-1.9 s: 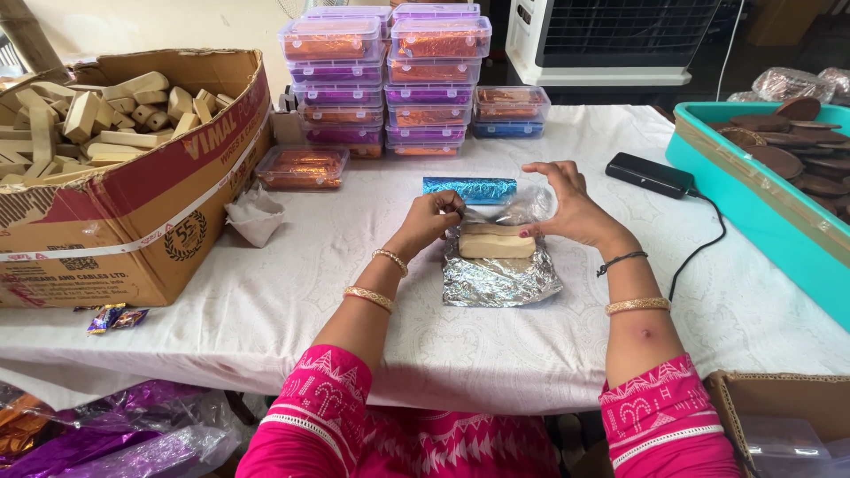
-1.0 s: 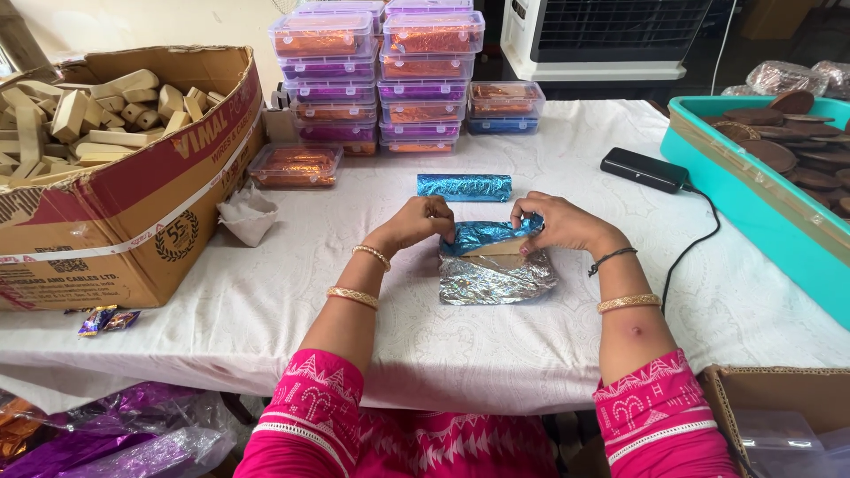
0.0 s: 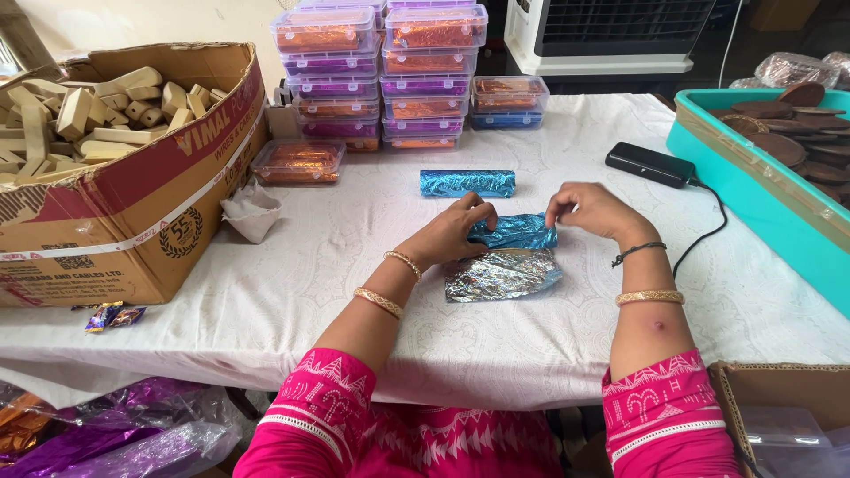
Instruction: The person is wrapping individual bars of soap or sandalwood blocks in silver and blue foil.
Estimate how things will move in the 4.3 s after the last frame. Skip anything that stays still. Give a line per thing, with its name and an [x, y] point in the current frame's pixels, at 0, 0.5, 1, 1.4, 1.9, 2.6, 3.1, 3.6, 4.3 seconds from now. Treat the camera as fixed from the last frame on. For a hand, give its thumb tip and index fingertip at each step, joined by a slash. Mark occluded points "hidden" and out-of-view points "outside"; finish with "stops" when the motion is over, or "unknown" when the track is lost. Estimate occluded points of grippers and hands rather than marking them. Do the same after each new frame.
blue and silver foil sheet: [502, 256] [500, 257] [496, 258] [497, 258] [496, 259] [493, 259] [498, 253] [507, 242] [495, 229]
left hand: [488, 257]/[493, 229] [483, 258]/[487, 228] [433, 226]/[439, 225] [447, 236]/[451, 226] [482, 248]/[487, 228] [455, 260]/[458, 226] [488, 312]/[488, 280] [487, 226]/[490, 219] [479, 207]/[474, 199]
right hand: [557, 232]/[549, 230] [506, 252]/[496, 221] [505, 253]/[494, 225] [505, 253]/[493, 225] [504, 254]/[491, 225] [508, 257]/[494, 226] [507, 257]/[492, 225] [518, 232]/[497, 218] [508, 235]/[509, 224]

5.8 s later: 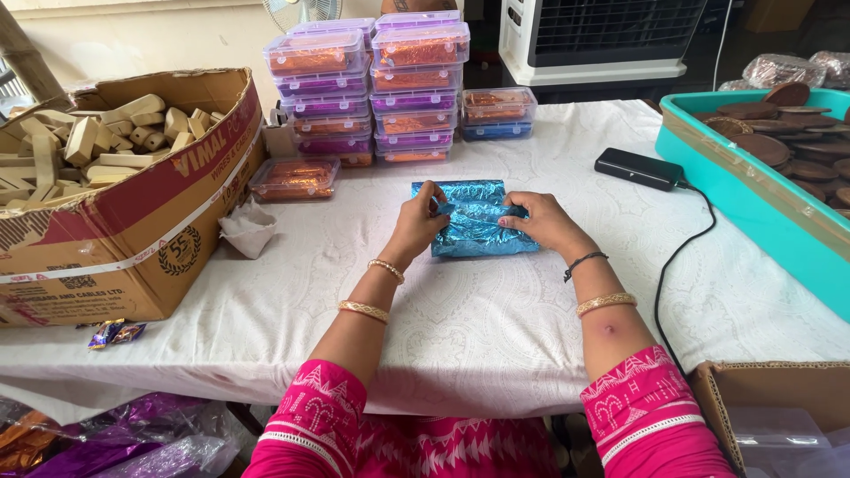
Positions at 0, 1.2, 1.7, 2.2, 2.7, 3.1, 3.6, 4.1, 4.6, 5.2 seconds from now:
blue and silver foil sheet: [482, 231] [482, 237] [489, 237] [497, 235] [497, 239] [495, 242] [495, 237] [492, 231] [491, 228] [485, 220]
left hand: [450, 219]/[441, 201] [442, 222]/[452, 215] [473, 224]/[479, 215] [494, 244]/[490, 224] [492, 244]/[483, 226] [493, 244]/[481, 225] [485, 247]/[468, 221] [481, 240]/[458, 223] [478, 230]/[450, 225] [471, 212]/[446, 229]
right hand: [496, 224]/[505, 216] [499, 221]/[498, 214] [496, 224]/[489, 217] [510, 217]/[509, 208] [526, 221]/[523, 217] [491, 232]/[488, 210] [509, 252]/[507, 221] [508, 238]/[506, 220] [507, 226]/[513, 222] [509, 206]/[526, 205]

